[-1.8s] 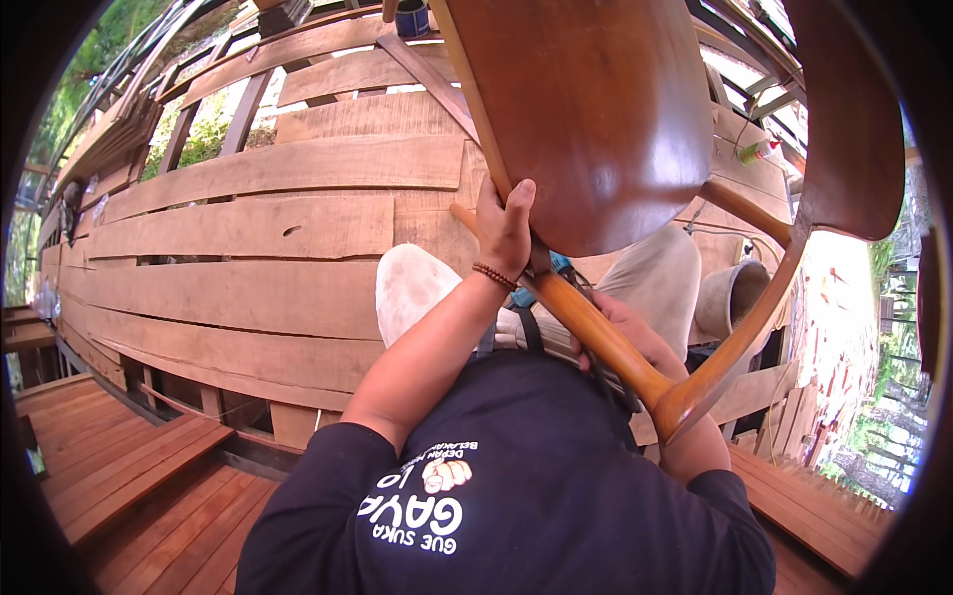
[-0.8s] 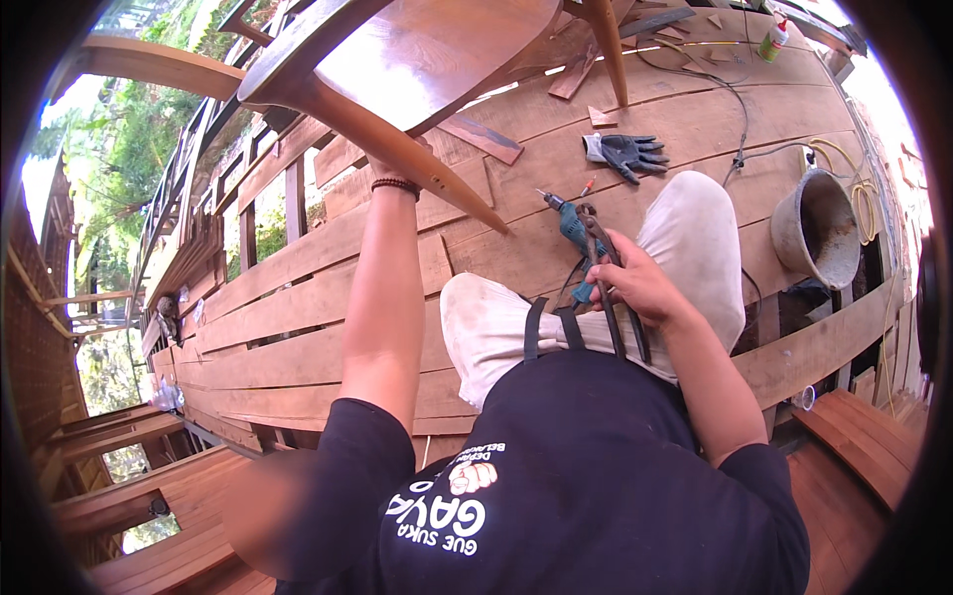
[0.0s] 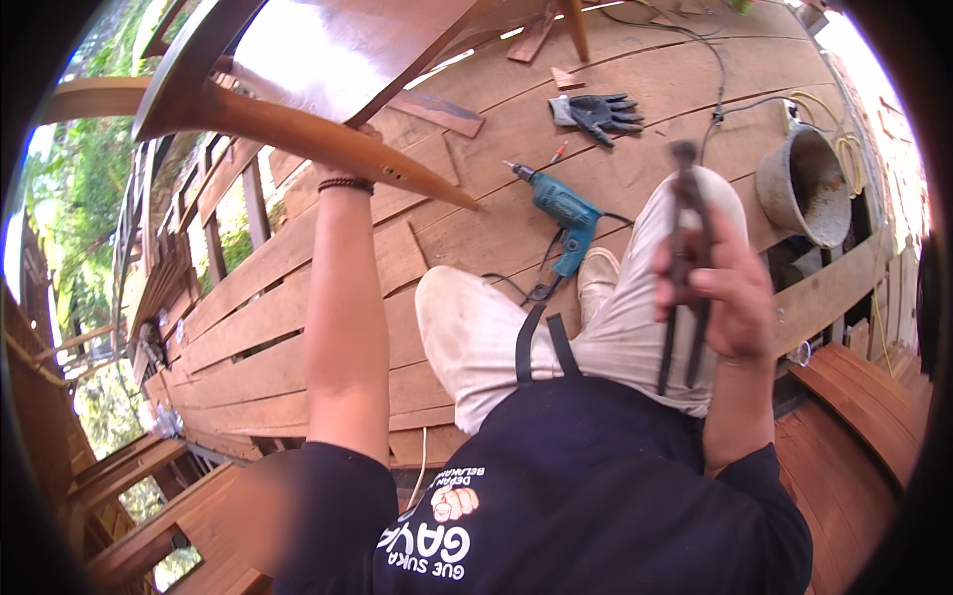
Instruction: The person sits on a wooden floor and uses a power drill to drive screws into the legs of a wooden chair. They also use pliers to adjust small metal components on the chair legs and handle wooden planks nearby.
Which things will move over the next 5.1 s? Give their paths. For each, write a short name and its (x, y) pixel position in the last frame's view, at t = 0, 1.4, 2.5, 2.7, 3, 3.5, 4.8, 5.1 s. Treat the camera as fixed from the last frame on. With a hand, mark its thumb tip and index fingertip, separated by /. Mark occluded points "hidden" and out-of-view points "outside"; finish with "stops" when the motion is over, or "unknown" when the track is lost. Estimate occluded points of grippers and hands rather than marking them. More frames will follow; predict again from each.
brown wooden chair: (335, 59) (317, 110) (324, 147) (325, 147) (324, 150) (323, 150) (312, 147) (304, 147)
dark metal pliers: (686, 253) (625, 197) stops
left hand: (307, 123)/(328, 115) (304, 107)/(342, 95) (290, 125)/(321, 101) (284, 121)/(323, 97) (278, 118)/(324, 94) (285, 124)/(330, 96) (288, 110)/(333, 94) (289, 106)/(340, 97)
right hand: (701, 270)/(679, 191) (671, 137)/(670, 132) (421, 188)/(418, 175) (419, 189)/(417, 175) (416, 188)/(412, 175) (421, 190)/(414, 181) (418, 183)/(415, 172) (420, 177)/(416, 166)

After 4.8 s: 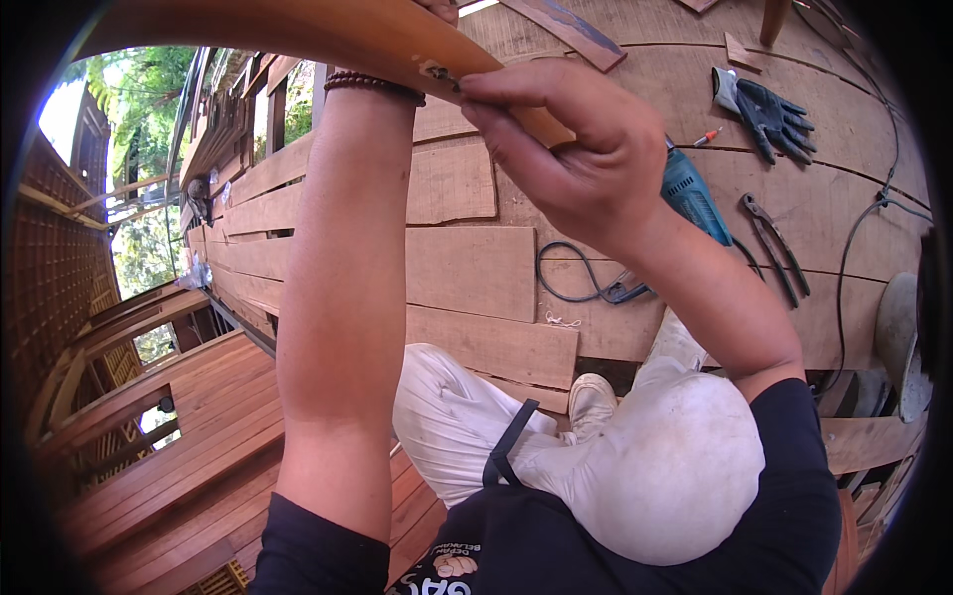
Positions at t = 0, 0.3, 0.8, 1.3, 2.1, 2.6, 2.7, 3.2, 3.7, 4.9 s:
brown wooden chair: (343, 27) (332, 25) (328, 24) (322, 24) (320, 24) (319, 25) (319, 25) (314, 27) (316, 23) outside
teal power drill: (691, 199) (691, 199) (691, 199) (691, 199) (691, 199) (691, 199) (691, 199) (691, 199) (691, 199) (633, 281)
small dark screw: (453, 83) (466, 83) (466, 83) (471, 78) (467, 75) (464, 72) (466, 73) (464, 71) (480, 79) (440, 75)
left hand: outside outside outside outside outside outside outside outside outside (607, 204)/(618, 219)
right hand: (482, 111)/(480, 90) (488, 101)/(484, 77) (480, 113)/(478, 92) (484, 87)/(474, 70) (485, 121)/(480, 99) (476, 125)/(470, 100) (477, 125)/(479, 94) (469, 122)/(499, 120) (498, 91)/(479, 83) (634, 353)/(657, 243)

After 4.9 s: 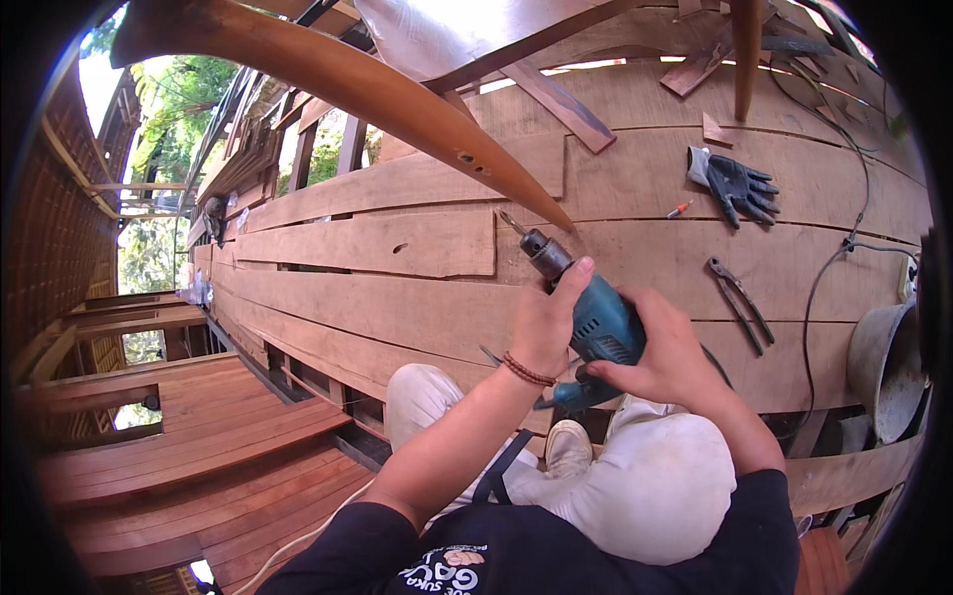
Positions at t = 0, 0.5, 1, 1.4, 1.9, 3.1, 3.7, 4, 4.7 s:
teal power drill: (599, 320) (578, 336) (564, 333) (561, 332) (560, 335) (554, 340) (552, 340) (544, 341) (584, 308)
left hand: (578, 258)/(589, 271) (520, 253)/(584, 262) (493, 248)/(565, 256) (489, 247)/(561, 258) (487, 251)/(559, 259) (480, 245)/(551, 253) (479, 241)/(548, 248) (478, 215)/(526, 232) (575, 248)/(578, 244)
right hand: (599, 376)/(618, 289) (596, 416)/(583, 362) (590, 406)/(585, 359) (586, 407)/(583, 364) (583, 411)/(581, 364) (571, 416)/(579, 370) (571, 419)/(581, 375) (571, 416)/(582, 372) (607, 357)/(614, 325)

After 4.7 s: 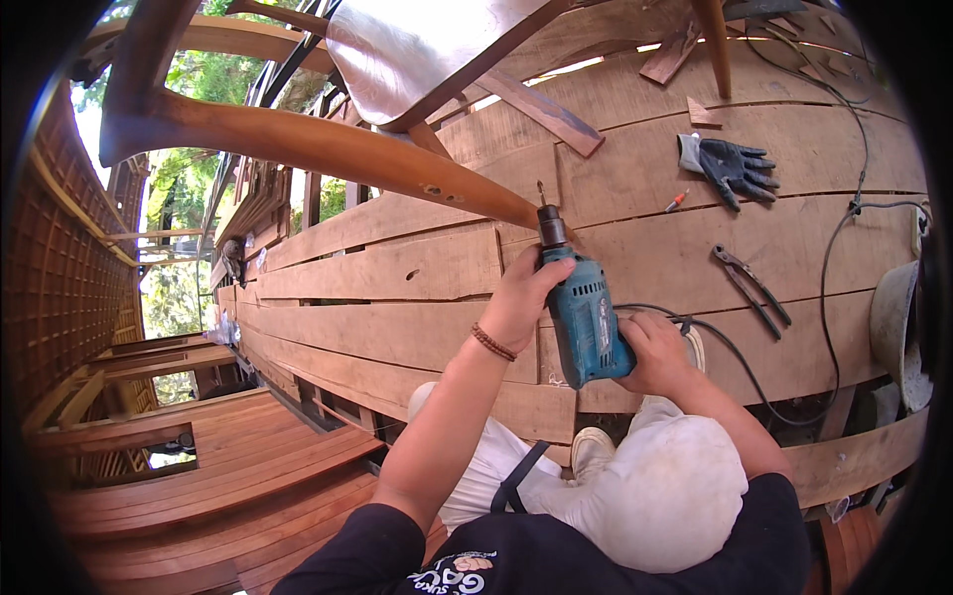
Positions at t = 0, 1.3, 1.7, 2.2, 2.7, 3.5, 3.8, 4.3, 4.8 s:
brown wooden chair: (402, 71) (386, 29) (418, 18) outside (447, 6) outside outside outside outside
teal power drill: (584, 315) (619, 238) (615, 225) stops
left hand: (566, 257)/(570, 253) (275, 74)/(281, 89) (268, 84)/(274, 96) (257, 116)/(279, 114) (253, 168)/(235, 184) (260, 155)/(245, 176) (260, 142)/(261, 165) (268, 129)/(279, 135) (333, 89)/(339, 96)
right hand: (616, 362)/(619, 328) (663, 282)/(670, 271) (691, 366)/(694, 355) (898, 395)/(898, 394) (896, 346)/(892, 340) (884, 316)/(881, 321) (893, 308)/(891, 306) unknown

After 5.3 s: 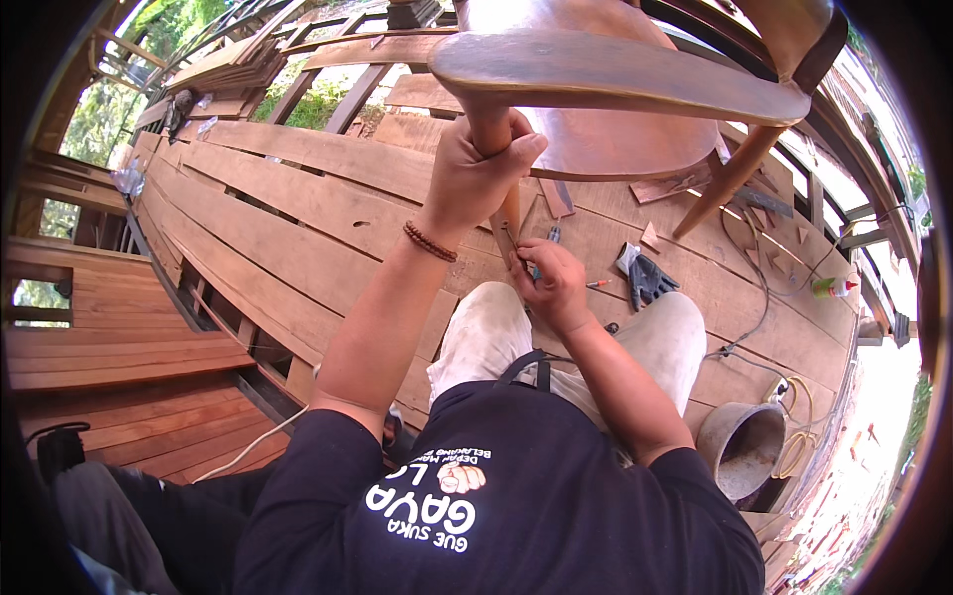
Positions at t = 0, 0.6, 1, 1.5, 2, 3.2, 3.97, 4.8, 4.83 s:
teal power drill: (548, 253) (548, 253) (548, 253) (548, 253) (548, 253) (548, 253) (548, 253) (557, 286) (558, 286)
left hand: (538, 142)/(532, 139) (539, 147)/(533, 144) (541, 147)/(534, 146) (549, 146)/(539, 146) (547, 142)/(537, 146) (554, 140)/(544, 143) (481, 192)/(490, 189) (490, 255)/(503, 256) (489, 263)/(501, 264)
right hand: (514, 259)/(523, 255) (502, 244)/(513, 243) (506, 242)/(511, 244) (508, 235)/(498, 248) (514, 232)/(499, 246) (512, 234)/(518, 245) (515, 231)/(523, 243) (579, 315)/(593, 289) (577, 322)/(590, 293)

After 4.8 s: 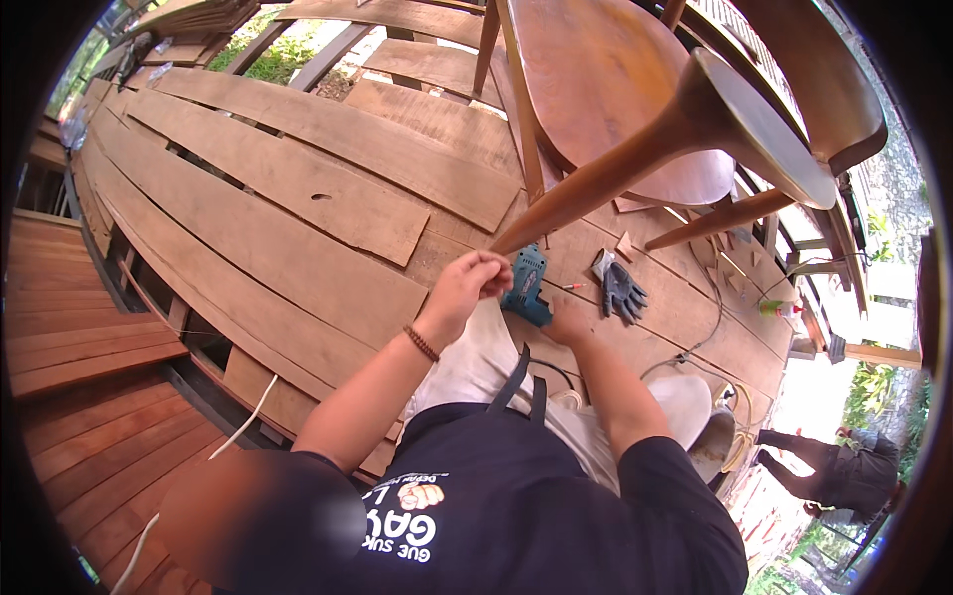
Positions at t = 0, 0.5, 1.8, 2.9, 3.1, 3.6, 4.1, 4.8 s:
teal power drill: (526, 284) (545, 291) (551, 373) (561, 374) (554, 369) (549, 381) stops
left hand: (491, 264)/(502, 266) (499, 279)/(504, 282) (569, 293)/(562, 300) (565, 295)/(566, 303) (511, 225)/(523, 243) (514, 99)/(547, 109) stops
right hand: (544, 322)/(559, 294) (569, 348)/(574, 304) (542, 403)/(589, 364) (531, 413)/(593, 373) (530, 414)/(590, 378) (523, 422)/(584, 388) stops

